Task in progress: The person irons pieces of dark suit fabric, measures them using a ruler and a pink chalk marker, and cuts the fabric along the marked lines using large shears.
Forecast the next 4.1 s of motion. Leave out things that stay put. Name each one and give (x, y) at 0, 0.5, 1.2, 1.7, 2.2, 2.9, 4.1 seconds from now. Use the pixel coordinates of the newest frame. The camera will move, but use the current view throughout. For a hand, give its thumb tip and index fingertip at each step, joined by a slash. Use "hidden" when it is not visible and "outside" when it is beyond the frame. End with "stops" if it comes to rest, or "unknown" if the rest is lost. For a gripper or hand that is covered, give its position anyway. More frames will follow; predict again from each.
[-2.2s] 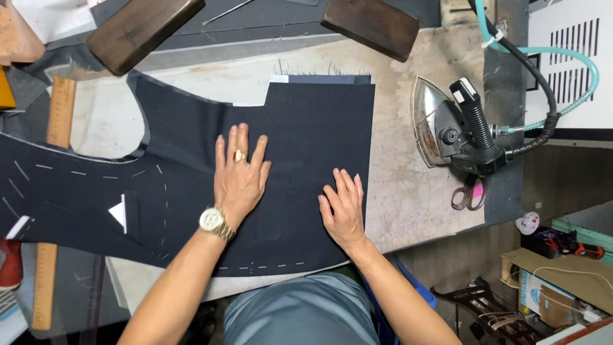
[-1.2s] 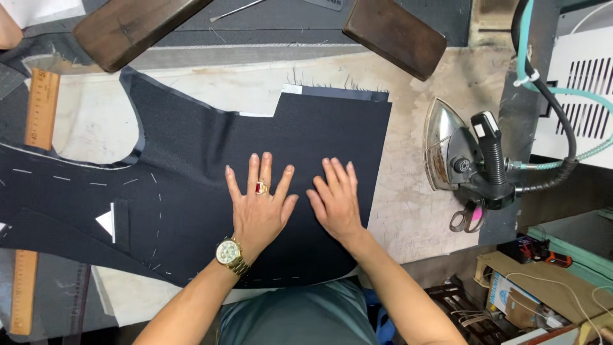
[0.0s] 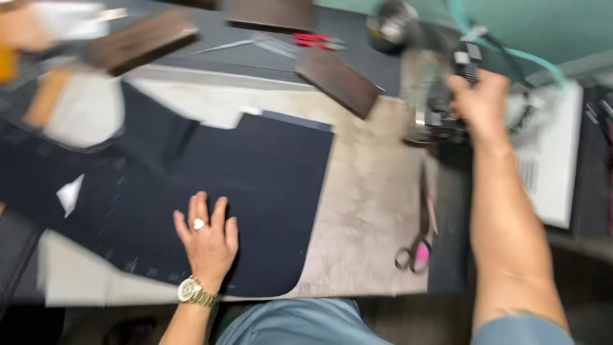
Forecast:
steam iron: (445, 105) (430, 79) (427, 107) stops
large tailor's shears: (422, 225) (422, 225) (422, 225) (422, 225) (413, 227) (406, 226) (406, 226)
long clear plastic ruler: (19, 268) (19, 268) (13, 277) (94, 271) (162, 267) (229, 190) (270, 126)
pink tailor's chalk: (422, 253) (422, 253) (422, 253) (422, 253) (422, 253) (428, 269) (369, 118)
left hand: (231, 218)/(224, 200) (44, 308)/(36, 295) outside unknown
right hand: (450, 79)/(452, 76) (456, 74)/(458, 91) (309, 193)/(312, 184) (423, 254)/(427, 251) (387, 263)/(395, 266) (420, 263)/(420, 264) (363, 112)/(357, 117)

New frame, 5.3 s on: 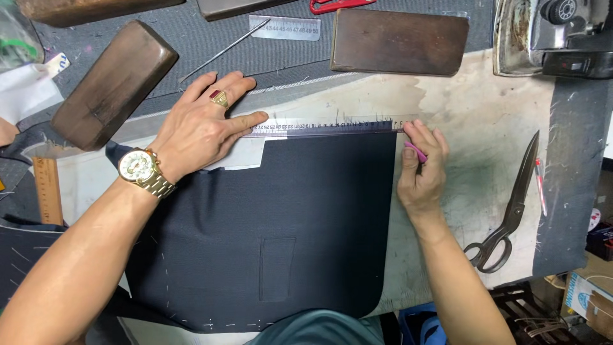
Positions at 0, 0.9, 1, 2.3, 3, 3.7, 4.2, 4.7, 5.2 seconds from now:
long clear plastic ruler: (311, 127) (317, 128) (315, 129) (321, 128) (324, 125) (322, 123) stops

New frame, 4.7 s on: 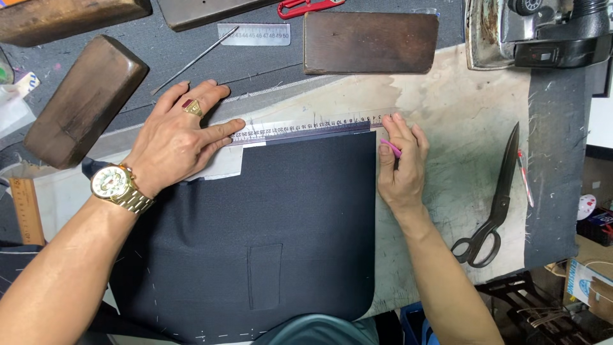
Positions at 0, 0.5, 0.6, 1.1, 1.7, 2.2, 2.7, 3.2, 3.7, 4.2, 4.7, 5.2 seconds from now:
long clear plastic ruler: (294, 128) (295, 128) (297, 128) (309, 129) (299, 132) (300, 130) (303, 133) stops
pink tailor's chalk: (391, 148) (391, 148) (393, 148) (393, 149) (313, 165) (282, 175) (275, 179) (250, 166) (247, 165) (271, 153) (339, 145) (390, 141)
left hand: (231, 138)/(243, 127) (228, 131)/(252, 121) (230, 126)/(269, 118) (274, 112)/(331, 121) (274, 113)/(322, 120) (276, 117)/(323, 120) (276, 115)/(313, 121) (280, 115)/(326, 124) (282, 116)/(326, 122) (282, 114)/(323, 123) (274, 117)/(321, 125) (270, 122)/(322, 126)
right hand: (386, 146)/(387, 143) (386, 146)/(386, 142) (388, 147)/(387, 143) (388, 147)/(387, 147) (313, 176)/(299, 165) (281, 181)/(273, 166) (269, 179)/(271, 177) (259, 158)/(252, 159) (256, 160)/(250, 158) (280, 153)/(274, 153) (350, 144)/(342, 145) (398, 143)/(391, 141)

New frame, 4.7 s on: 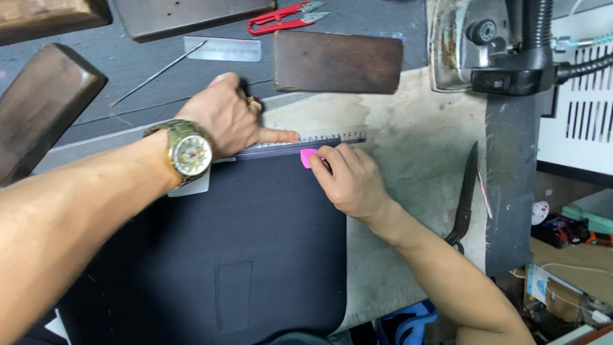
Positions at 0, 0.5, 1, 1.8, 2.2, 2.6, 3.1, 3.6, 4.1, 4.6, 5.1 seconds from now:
dark suit jacket panel: (177, 264) (177, 264) (177, 264) (177, 264) (177, 264) (177, 264) (177, 264) (140, 284) (143, 282) (109, 323) (109, 323)
large tailor's shears: (464, 209) (464, 209) (464, 209) (464, 209) (464, 209) (464, 209) (464, 209) (464, 209) (464, 209) (456, 213) (451, 196)
long clear plastic ruler: (273, 146) (275, 146) (274, 145) (271, 142) (273, 141) (268, 138) (224, 122) stops
pink tailor's chalk: (308, 157) (358, 154) (375, 162) (324, 154) (325, 154) (382, 170) (381, 211) stops
left hand: (243, 127)/(292, 136) (238, 133)/(292, 137) (241, 127)/(291, 135) (236, 126)/(289, 134) (236, 124)/(289, 134) (226, 122)/(279, 129) (111, 275)/(92, 261) (26, 337)/outside outside outside (296, 258)/(284, 252)
right hand: (319, 156)/(311, 157) (365, 155)/(360, 153) (377, 164)/(375, 161) (335, 155)/(328, 155) (337, 154)/(329, 153) (380, 176)/(382, 169) (352, 261)/(360, 241) (326, 289)/(335, 264) (314, 317)/(316, 305) (440, 251)/(451, 234) (440, 241)/(449, 213)

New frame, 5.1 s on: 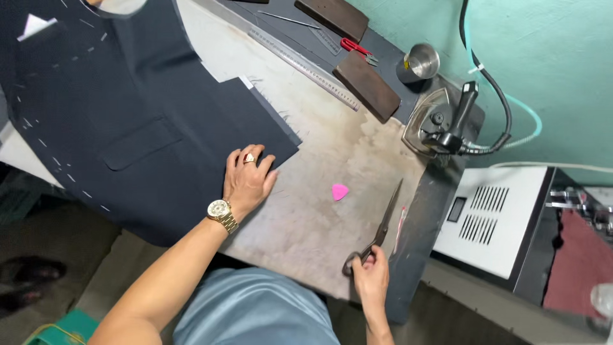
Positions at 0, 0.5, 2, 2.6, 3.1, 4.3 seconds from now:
large tailor's shears: (380, 233) (363, 224) (333, 185) (330, 185) (330, 185) (318, 166)
left hand: (273, 170)/(271, 158) (278, 159)/(272, 154) (246, 182)/(236, 174) (245, 181)/(236, 173) (245, 182)/(236, 173) (283, 161)/(274, 144)
right hand: (357, 258)/(372, 248) (368, 252)/(367, 255) (338, 204)/(341, 211) (336, 207)/(342, 211) (337, 207)/(347, 211) (325, 191)/(330, 197)

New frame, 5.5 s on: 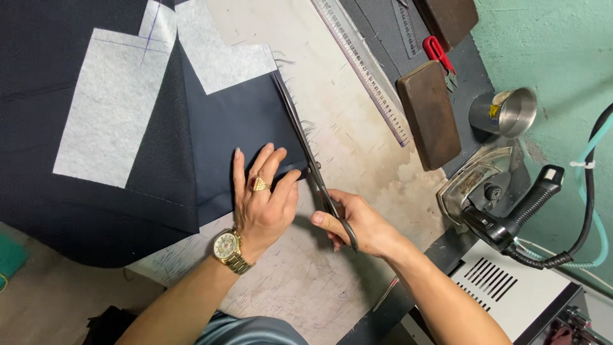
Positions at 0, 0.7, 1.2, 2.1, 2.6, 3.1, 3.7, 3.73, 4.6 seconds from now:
dark suit jacket panel: (129, 120) (129, 120) (129, 120) (129, 120) (129, 120) (24, 18) (59, 10) stops
large tailor's shears: (314, 168) (314, 165) (305, 141) (347, 148) (402, 198) (400, 216) stops
thin dark fabric strip: hidden hidden hidden (305, 97) (195, 199) hidden hidden hidden hidden
left hand: (295, 177)/(298, 173) (295, 176)/(298, 172) (293, 179)/(297, 173) (303, 163)/(296, 149) (163, 215)/(171, 219) (94, 171)/(33, 125) (173, 90)/(189, 86) (167, 82)/(183, 78) (207, 79)/(232, 75)
right hand: (313, 218)/(314, 207) (311, 215)/(313, 206) (299, 190)/(305, 191) (338, 195)/(338, 191) (385, 241)/(399, 233) (382, 244)/(392, 226) (193, 149)/(195, 130) (189, 146)/(189, 125) (270, 130)/(278, 115)

